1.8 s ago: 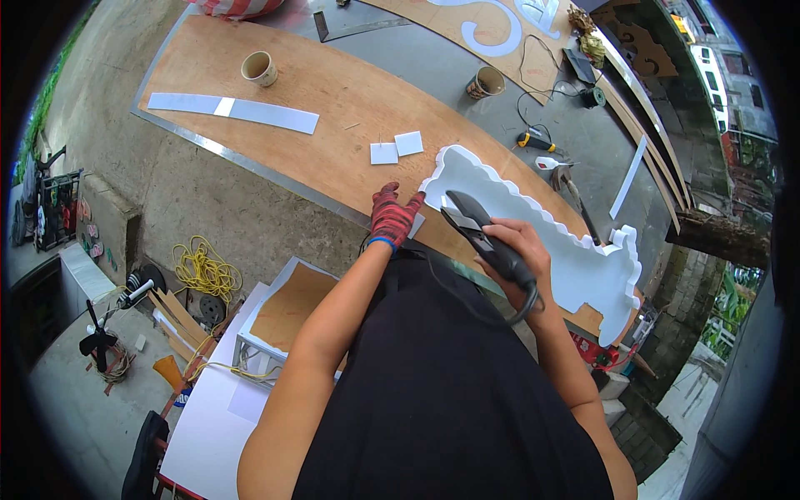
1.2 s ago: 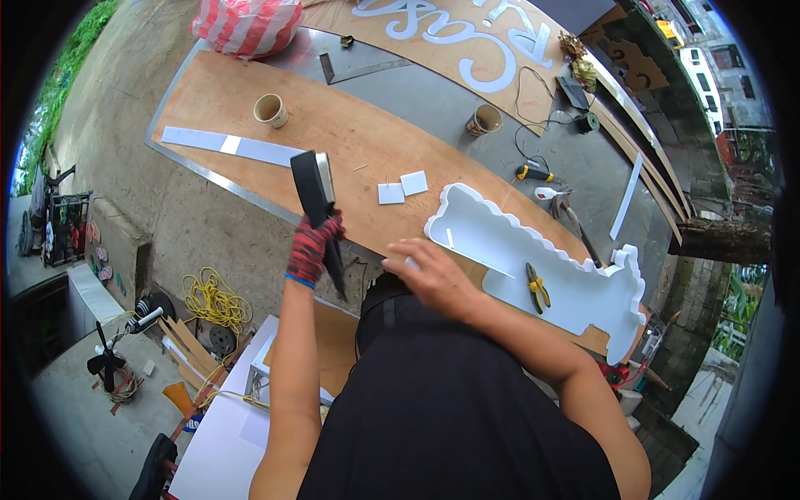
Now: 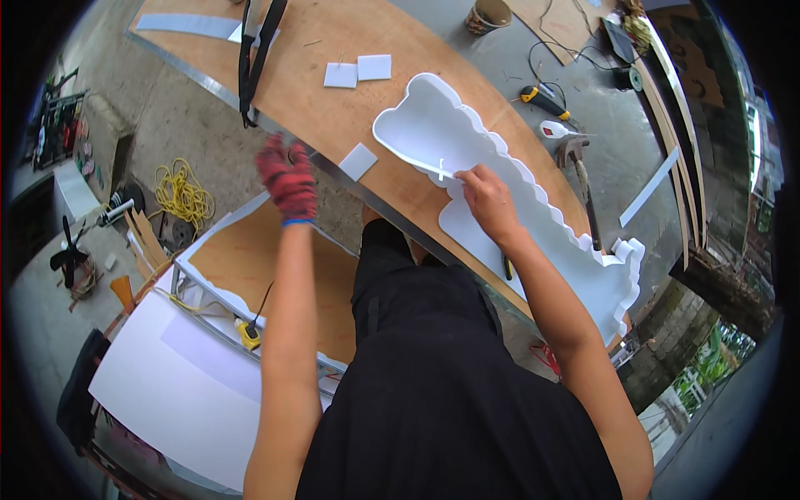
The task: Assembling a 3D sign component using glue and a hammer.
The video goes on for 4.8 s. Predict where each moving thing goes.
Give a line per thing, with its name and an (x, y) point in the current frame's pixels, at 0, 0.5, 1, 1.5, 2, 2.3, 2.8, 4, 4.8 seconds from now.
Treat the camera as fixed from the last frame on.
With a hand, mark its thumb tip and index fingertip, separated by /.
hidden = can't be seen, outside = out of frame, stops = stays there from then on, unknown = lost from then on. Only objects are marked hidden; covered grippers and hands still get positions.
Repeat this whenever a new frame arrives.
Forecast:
claw hammer: (582, 181) (582, 181) (582, 181) (582, 181) (578, 178) (581, 174) (603, 197) (464, 223) (441, 204)
bent white edging strip: (431, 170) (433, 160) (438, 160) (446, 161) stops
left hand: (295, 144)/(276, 136) (410, 186)/(397, 163) (346, 128)/(339, 118) (338, 59)/(332, 61) (332, 142)/(328, 136) (382, 180)/(379, 173) (398, 168)/(394, 165) stops
right hand: (464, 186)/(456, 178) (474, 162)/(466, 155) (480, 161)/(478, 144) (562, 170)/(561, 160) (580, 195)/(588, 185) (580, 189)/(587, 180) (590, 212)/(593, 205) (464, 241)/(470, 223) (445, 223)/(450, 202)

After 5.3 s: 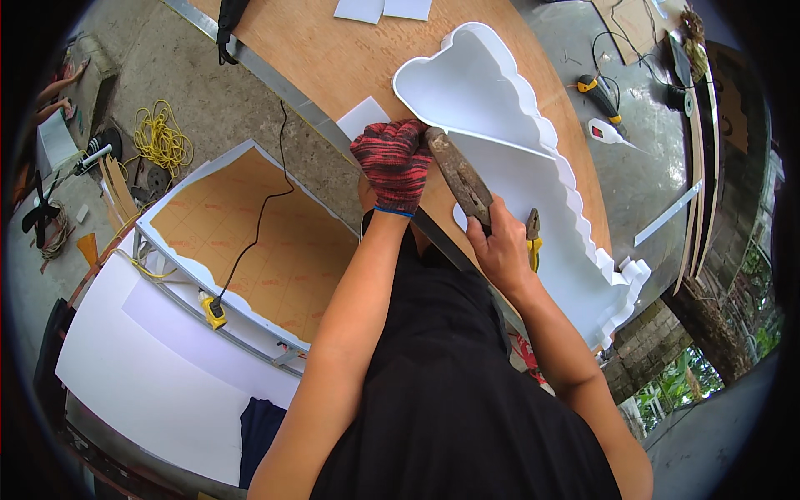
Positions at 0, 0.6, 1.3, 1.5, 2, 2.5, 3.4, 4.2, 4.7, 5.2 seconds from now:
claw hammer: (472, 194) (469, 196) (502, 233) (492, 242) (487, 249) (488, 246) (481, 229) (460, 210) (448, 190) (452, 191)
left hand: (423, 139)/(420, 128) (421, 141)/(419, 130) (336, 31)/(331, 11) outside outside outside (413, 135)/(412, 129) (415, 132)/(411, 127) stops
right hand: (467, 217)/(476, 193) (467, 223)/(476, 196) (494, 261)/(504, 243) (486, 266)/(497, 247) (478, 273)/(493, 262) (478, 273)/(493, 267) (476, 259)/(488, 244) (457, 233)/(469, 210) (451, 219)/(463, 194) (452, 218)/(464, 194)

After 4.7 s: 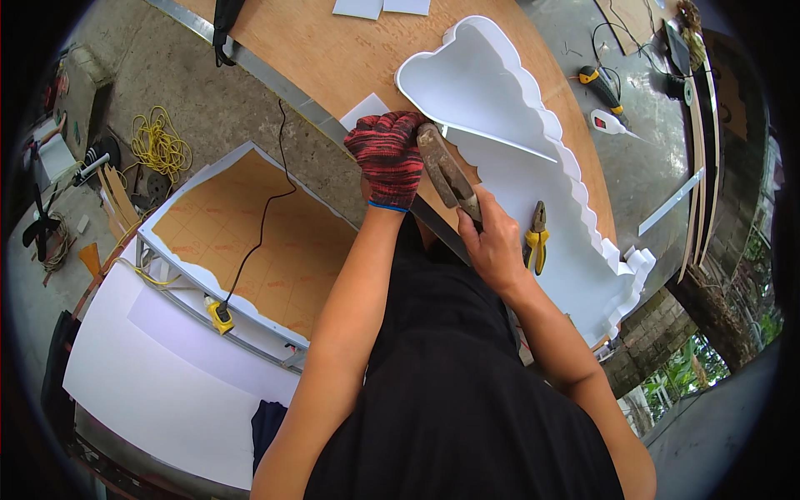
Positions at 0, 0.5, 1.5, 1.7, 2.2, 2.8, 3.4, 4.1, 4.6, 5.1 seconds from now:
claw hammer: (456, 185) (460, 185) (469, 208) (465, 193) (465, 186) (456, 187) (457, 186) (616, 214) (607, 180) (608, 181)
left hand: (420, 133)/(421, 120) (419, 132)/(422, 120) (422, 128)/(417, 122) (425, 127)/(416, 122) (421, 127)/(417, 121) (417, 132)/(420, 121) (416, 130)/(419, 117) (376, 135)/(403, 110) (416, 105)/(428, 75) (416, 109)/(426, 77)
right hand: (459, 214)/(471, 188) (460, 213)/(472, 188) (472, 232)/(482, 209) (470, 218)/(478, 196) (467, 210)/(476, 190) (462, 218)/(472, 191) (460, 212)/(471, 187) (613, 229)/(625, 219) (611, 194)/(618, 180) (622, 194)/(629, 183)

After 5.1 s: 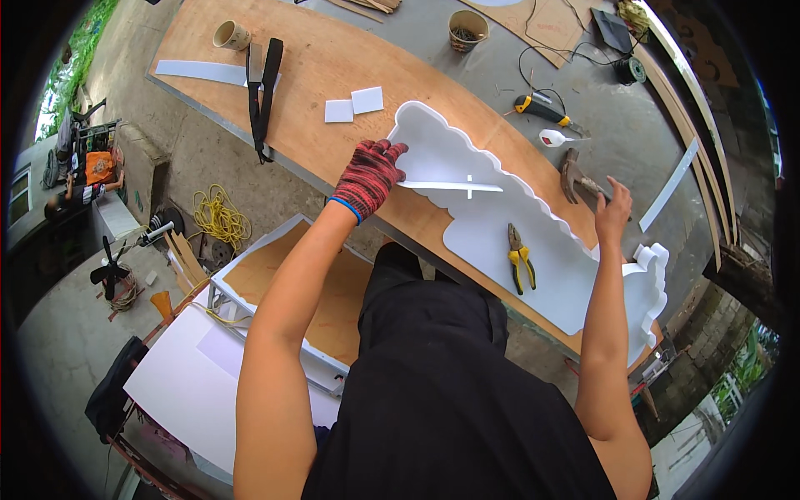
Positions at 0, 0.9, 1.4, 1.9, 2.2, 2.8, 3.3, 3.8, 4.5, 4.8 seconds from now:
small white square piece: (368, 100) (368, 100) (368, 100) (368, 100) (368, 100) (368, 100) (368, 100) (373, 100) (410, 168) (410, 169)
left hand: (399, 175)/(402, 149) (367, 172)/(373, 160) (405, 183)/(412, 174) (399, 185)/(401, 177) (398, 207)/(394, 199) (352, 210)/(352, 203) (345, 221)/(345, 214) (353, 238)/(354, 231) (402, 197)/(394, 179) (406, 193)/(397, 177)
right hand: (604, 195)/(607, 182) (454, 177)/(440, 172) (453, 177)/(444, 175) (450, 177)/(442, 173) (441, 190)/(434, 165) (575, 253)/(578, 245) (494, 213)/(493, 207) (388, 98)/(378, 89) (424, 157)/(415, 160) (422, 157)/(415, 161)

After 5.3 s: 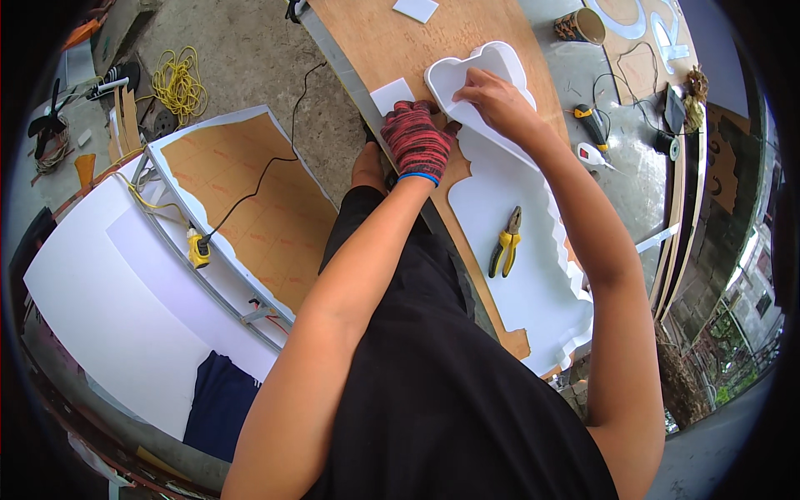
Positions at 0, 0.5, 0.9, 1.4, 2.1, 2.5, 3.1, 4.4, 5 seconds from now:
left hand: (453, 128)/(429, 108) (457, 124)/(428, 106) (466, 130)/(428, 106) (480, 129)/(433, 112) (487, 126)/(477, 129) (485, 123)/(473, 126) (481, 122)/(471, 127) stops

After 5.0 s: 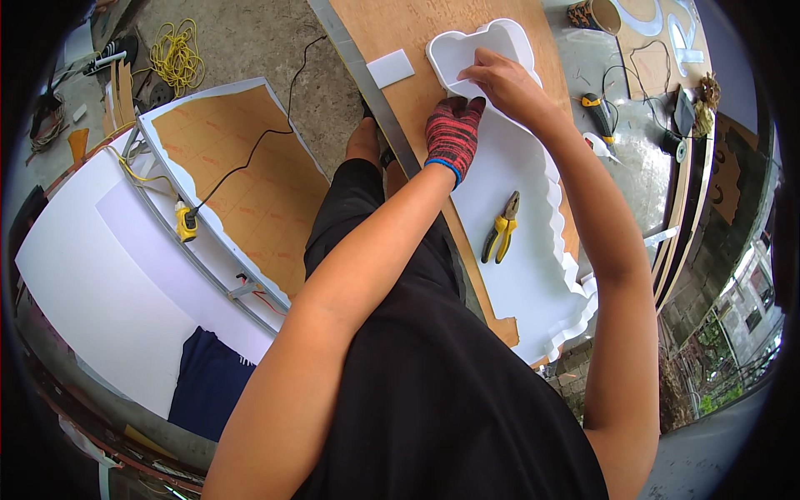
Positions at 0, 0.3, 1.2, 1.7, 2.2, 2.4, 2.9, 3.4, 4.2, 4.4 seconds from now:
small white square piece: (459, 82) (464, 86) (463, 76) (474, 178) (471, 168) (495, 145) (494, 93) (497, 102) (500, 88) (501, 75)
bent white edging strip: (490, 105) (494, 109) (485, 113) (477, 114) (471, 112) (475, 112) (473, 108) (474, 106) (471, 113) (487, 109)
left hand: (480, 100)/(468, 104) (483, 105)/(470, 110) (476, 107)/(466, 112) (456, 104)/(455, 106) (453, 99)/(451, 102) (453, 99)/(451, 102) (455, 100)/(454, 102) (455, 98)/(455, 99) (462, 102)/(459, 106) (475, 99)/(469, 104)
right hand: (474, 79)/(463, 76) (477, 82)/(466, 79) (484, 84)/(474, 76) (476, 190)/(479, 184) (482, 179)/(482, 171) (507, 157)/(506, 148) (507, 104)/(504, 96) (504, 111)/(502, 103) (514, 96)/(508, 89) (518, 81)/(512, 75)

